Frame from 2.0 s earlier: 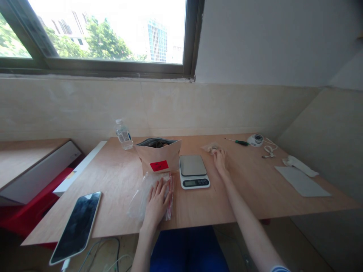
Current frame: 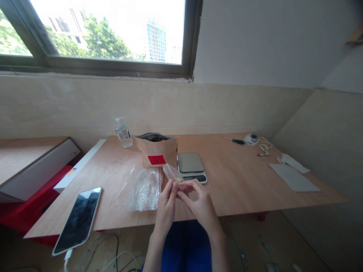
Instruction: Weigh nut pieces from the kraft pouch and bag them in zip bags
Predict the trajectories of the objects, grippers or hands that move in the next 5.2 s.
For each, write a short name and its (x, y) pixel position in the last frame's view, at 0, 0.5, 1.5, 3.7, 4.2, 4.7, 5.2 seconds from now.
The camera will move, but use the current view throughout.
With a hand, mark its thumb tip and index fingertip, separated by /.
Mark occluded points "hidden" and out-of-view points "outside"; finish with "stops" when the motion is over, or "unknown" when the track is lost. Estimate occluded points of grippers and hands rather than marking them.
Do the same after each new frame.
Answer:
small clear zip bag with red seal: (173, 178) (171, 179) (174, 180) (157, 179) (160, 178) (158, 179) (153, 177)
round pale nut piece: hidden hidden (171, 181) (156, 175) (156, 125) (141, 138) (141, 138)
left hand: (177, 186)/(180, 190) (179, 186)/(179, 195) (164, 183)/(172, 174) (152, 181)/(157, 176) (148, 180)/(154, 173) (147, 182)/(153, 173) (159, 184)/(155, 173)
right hand: (179, 191)/(180, 188) (182, 188)/(179, 191) (193, 167)/(194, 164) (159, 180)/(153, 173) (157, 134)/(156, 125) (149, 138)/(143, 135) (157, 174)/(153, 176)

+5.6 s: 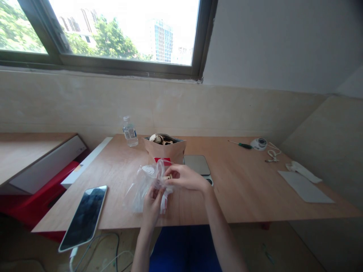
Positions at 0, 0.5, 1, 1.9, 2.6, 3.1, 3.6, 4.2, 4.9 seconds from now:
small clear zip bag with red seal: (158, 178) (155, 177) (153, 177) (151, 180) (153, 180) (154, 178) (152, 179) (157, 189) (153, 192)
kraft paper pouch with red label: (166, 152) (166, 152) (164, 155) (162, 159) (162, 159) (162, 153) stops
tan angular nut piece: (168, 178) (173, 126) (171, 140) (165, 154) stops
left hand: (165, 187)/(163, 182) (155, 184)/(153, 175) (153, 185)/(151, 177) (151, 185)/(148, 175) (153, 184)/(150, 174) (153, 185)/(150, 174) (151, 185)/(150, 177) (150, 193)/(152, 184) (142, 184)/(131, 182)
right hand: (165, 183)/(165, 180) (171, 131)/(171, 126) (168, 141)/(168, 139) (167, 139)/(166, 139) (174, 151)/(171, 152) (168, 147)/(163, 138) (174, 153)/(167, 140) (162, 177)/(163, 175) (177, 167)/(174, 158)

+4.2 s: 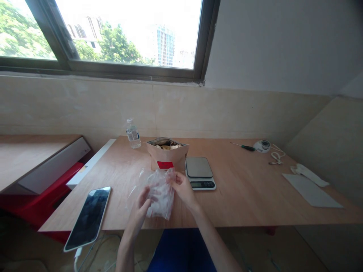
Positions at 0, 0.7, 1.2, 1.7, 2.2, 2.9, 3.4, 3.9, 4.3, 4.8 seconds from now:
left hand: (153, 194)/(155, 185) (145, 185)/(134, 183) (164, 195)/(162, 182) (163, 194)/(163, 182) (163, 194)/(163, 182) (163, 194)/(163, 183) (130, 196)/(125, 188) (105, 199)/(65, 208) (109, 200)/(77, 212) (110, 213)/(81, 219)
right hand: (165, 178)/(166, 176) (180, 168)/(177, 160) (173, 157)/(170, 152) (174, 168)/(168, 165) (174, 168)/(169, 163) (221, 186)/(216, 183) (214, 188)/(207, 183) (215, 192)/(205, 184) (229, 188)/(226, 180) (229, 189)/(227, 181)

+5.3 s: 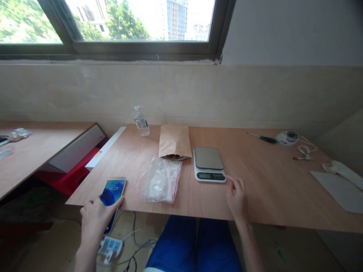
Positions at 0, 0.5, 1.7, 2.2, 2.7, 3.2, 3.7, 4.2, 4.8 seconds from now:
tan angular nut piece: hidden hidden hidden (175, 162) (185, 163) (200, 159) (205, 157) (207, 154) (207, 154)
beige irregular nut piece: hidden hidden hidden (181, 162) (190, 165) (205, 166) (214, 157) (217, 156) (217, 156)
left hand: (121, 194)/(99, 196) (135, 169)/(122, 164) (180, 155)/(180, 158) (179, 163)/(175, 164) (185, 170)/(185, 166) (196, 158)/(197, 161) (199, 151)/(199, 156) (171, 160)/(171, 158) (173, 159)/(173, 161)
right hand: (230, 182)/(224, 176) (183, 164)/(177, 159) (183, 164)/(182, 158) (185, 163)/(183, 158) (188, 167)/(187, 163) (205, 166)/(205, 161) (214, 152)/(214, 152) (242, 181)/(239, 177) (245, 182)/(240, 179)

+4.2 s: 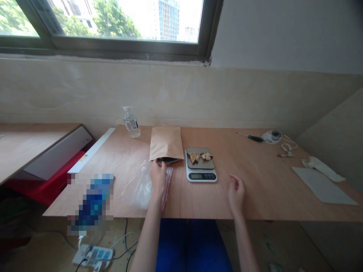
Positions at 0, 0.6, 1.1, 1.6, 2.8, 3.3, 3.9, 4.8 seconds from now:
round pale nut piece: hidden (159, 160) (192, 166) (200, 161) stops
small clear zip bag with red seal: hidden hidden hidden hidden (161, 182) (161, 182) (168, 179) (175, 178)
left hand: (162, 162)/(162, 161) (164, 162)/(165, 163) (195, 170)/(193, 174) (193, 168)/(193, 169) (165, 182)/(166, 180) (161, 184)/(164, 182) (175, 180)/(176, 177) (180, 187)/(182, 183)
right hand: (232, 180)/(229, 176) (234, 181)/(230, 178) (235, 182)/(231, 178) (236, 182)/(231, 178) (233, 182)/(228, 180) (234, 186)/(229, 183) (188, 185)/(187, 176) (185, 182)/(184, 185)

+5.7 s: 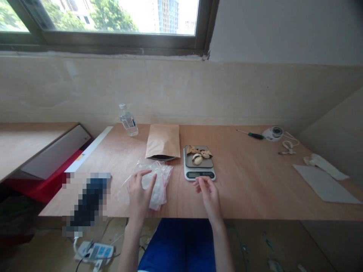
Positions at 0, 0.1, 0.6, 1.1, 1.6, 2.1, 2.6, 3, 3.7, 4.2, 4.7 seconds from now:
small dark brown nut piece: hidden hidden hidden hidden hidden hidden (164, 163) (184, 177) (181, 179) (175, 166) (175, 166)
curved dark brown nut piece: hidden hidden hidden hidden hidden hidden (169, 161) (189, 174) (205, 174) (232, 184) (229, 181)
left hand: (154, 176)/(150, 173) (154, 171)/(151, 167) (164, 162)/(164, 158) (166, 155)/(165, 157) (169, 157)/(164, 153) (165, 158)/(165, 160) (167, 168)/(165, 173) (184, 182)/(183, 181) (179, 183)/(181, 183) (165, 160)/(164, 160) (166, 156)/(169, 157)
right hand: (200, 178)/(197, 181) (204, 178)/(200, 180) (219, 178)/(215, 179) (219, 179)/(216, 180) (218, 178)/(215, 180) (217, 179)/(214, 180) (215, 179)/(211, 180) (189, 181)/(190, 172) (206, 178)/(205, 175) (227, 183)/(231, 180) (233, 183)/(233, 180)

